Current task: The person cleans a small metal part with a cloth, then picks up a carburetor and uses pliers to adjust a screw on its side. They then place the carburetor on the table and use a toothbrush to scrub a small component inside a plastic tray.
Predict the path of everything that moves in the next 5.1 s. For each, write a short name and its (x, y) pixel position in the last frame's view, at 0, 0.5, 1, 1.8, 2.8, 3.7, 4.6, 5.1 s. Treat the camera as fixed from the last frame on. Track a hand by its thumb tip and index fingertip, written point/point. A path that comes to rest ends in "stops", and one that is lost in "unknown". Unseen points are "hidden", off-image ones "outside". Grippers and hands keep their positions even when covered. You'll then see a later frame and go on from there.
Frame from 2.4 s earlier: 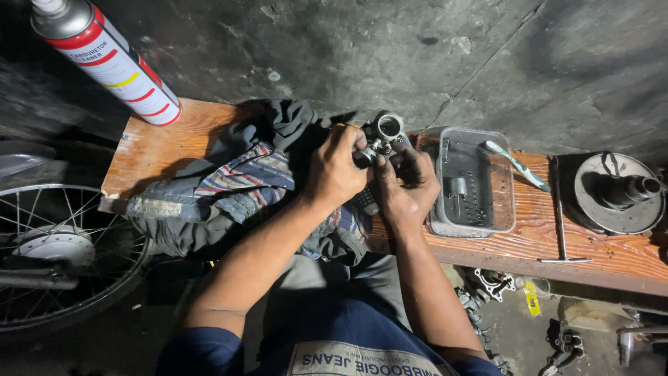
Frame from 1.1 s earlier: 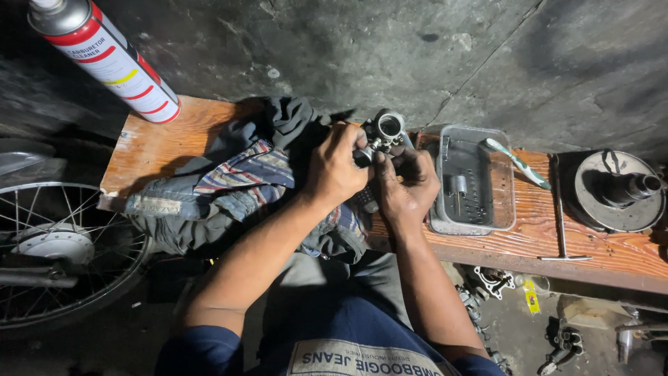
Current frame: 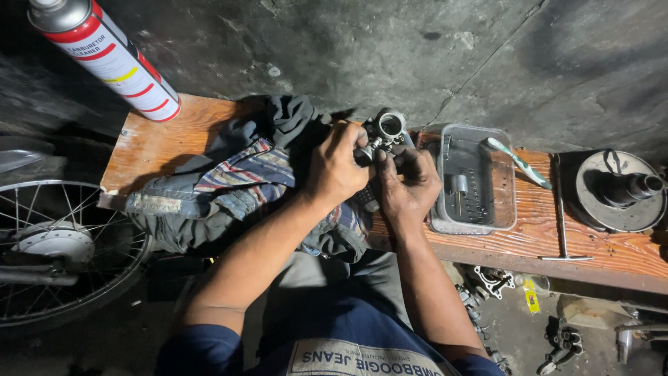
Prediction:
silver metal carburetor: (381, 138) (381, 137) (381, 139) (381, 138) (381, 138) (379, 137) (374, 133) (361, 126)
left hand: (371, 157)/(364, 148) (371, 155)/(365, 146) (370, 156)/(366, 147) (367, 156)/(365, 147) (367, 154)/(364, 150) (380, 157)/(370, 114) (376, 158)/(361, 118) (370, 152)/(345, 119)
right hand: (382, 149)/(394, 154) (382, 151)/(399, 144) (381, 151)/(393, 153) (383, 152)/(398, 141) (382, 153)/(391, 156) (388, 152)/(396, 155) (425, 164)/(426, 153) (408, 173)/(405, 167)

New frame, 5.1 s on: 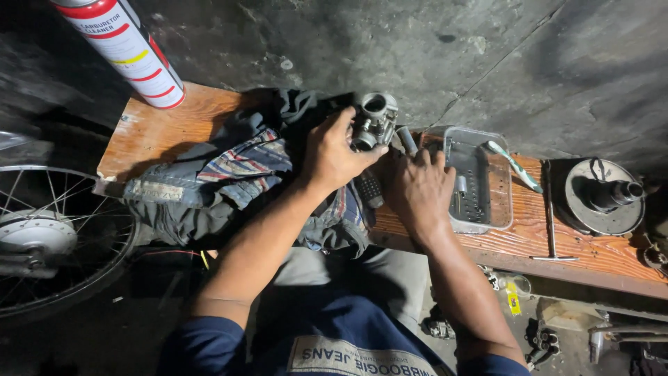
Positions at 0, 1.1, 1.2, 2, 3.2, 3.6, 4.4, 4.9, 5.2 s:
red-handled pliers: hidden (468, 138) (477, 142) (424, 145) (420, 149) stops
left hand: (380, 148)/(358, 114) (380, 143)/(359, 111) (381, 147)/(357, 111) (378, 156)/(365, 116) (394, 158)/(362, 117) (390, 157)/(360, 118) (388, 159)/(358, 124) (398, 160)/(358, 128) (400, 158)/(356, 128)
right hand: (411, 172)/(407, 167) (453, 154)/(446, 133) (453, 174)/(452, 154) (430, 159)/(430, 152) (428, 170)/(429, 159) (423, 170)/(426, 158) stops

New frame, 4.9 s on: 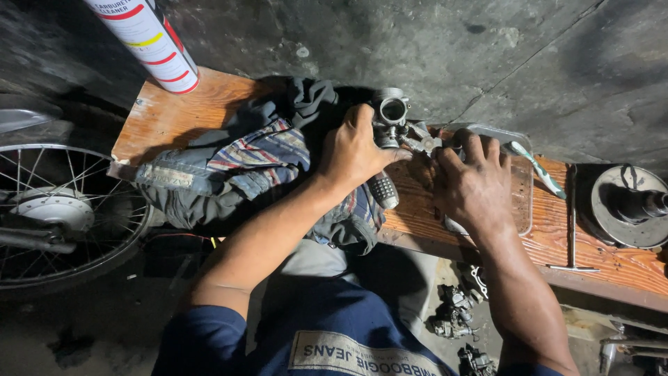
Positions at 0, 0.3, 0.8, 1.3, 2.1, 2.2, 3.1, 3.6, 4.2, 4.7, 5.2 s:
silver metal carburetor: (389, 119) (389, 119) (391, 120) (391, 120) (391, 119) (392, 119) (384, 111) (383, 102) (385, 104) (390, 110) (394, 117)
red-handled pliers: (433, 146) (433, 146) (436, 146) (438, 147) (436, 146) (437, 146) (457, 146) (422, 178) (409, 177) (404, 177) (409, 196)
left hand: (415, 158)/(374, 122) (416, 156)/(372, 122) (415, 155)/(374, 125) (410, 155)/(375, 126) (408, 155)/(373, 126) (409, 155)/(373, 126) (401, 138)/(364, 115) (384, 119)/(356, 102) (374, 102)/(362, 115) (378, 110)/(367, 115) (389, 122)/(371, 126)
right hand: (435, 167)/(444, 161) (436, 167)/(445, 160) (438, 166)/(447, 162) (439, 167)/(448, 161) (437, 166)/(445, 159) (436, 165)/(444, 159) (457, 176)/(470, 176) (408, 207)/(418, 204) (398, 217)/(409, 192) (398, 213)/(409, 189) (415, 174)/(441, 141)

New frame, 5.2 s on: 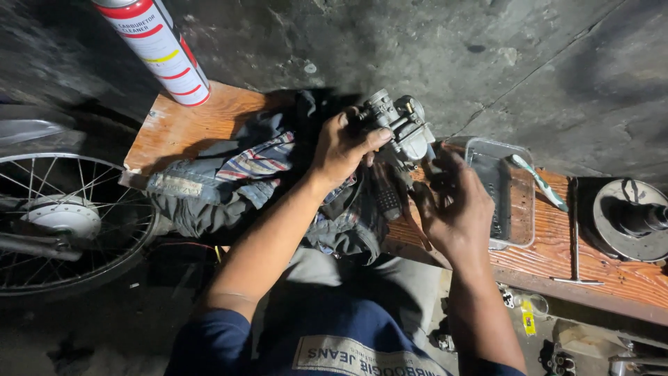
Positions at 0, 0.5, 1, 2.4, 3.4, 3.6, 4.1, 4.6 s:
silver metal carburetor: (398, 127) (406, 132) (429, 134) (423, 142) (400, 123) (392, 116) (411, 131) (419, 142)
left hand: (393, 133)/(375, 136) (402, 139)/(385, 137) (406, 163)/(400, 122) (413, 179)/(395, 111) (400, 167)/(373, 103) (393, 156)/(359, 95) (400, 169)/(386, 115) (405, 177)/(401, 126)
right hand: (418, 183)/(443, 151) (406, 175)/(433, 141) (428, 165)/(441, 145) (442, 186)/(428, 184) (450, 180)/(447, 158) (468, 177)/(476, 161) (491, 169)/(495, 158) (476, 175)/(478, 164)

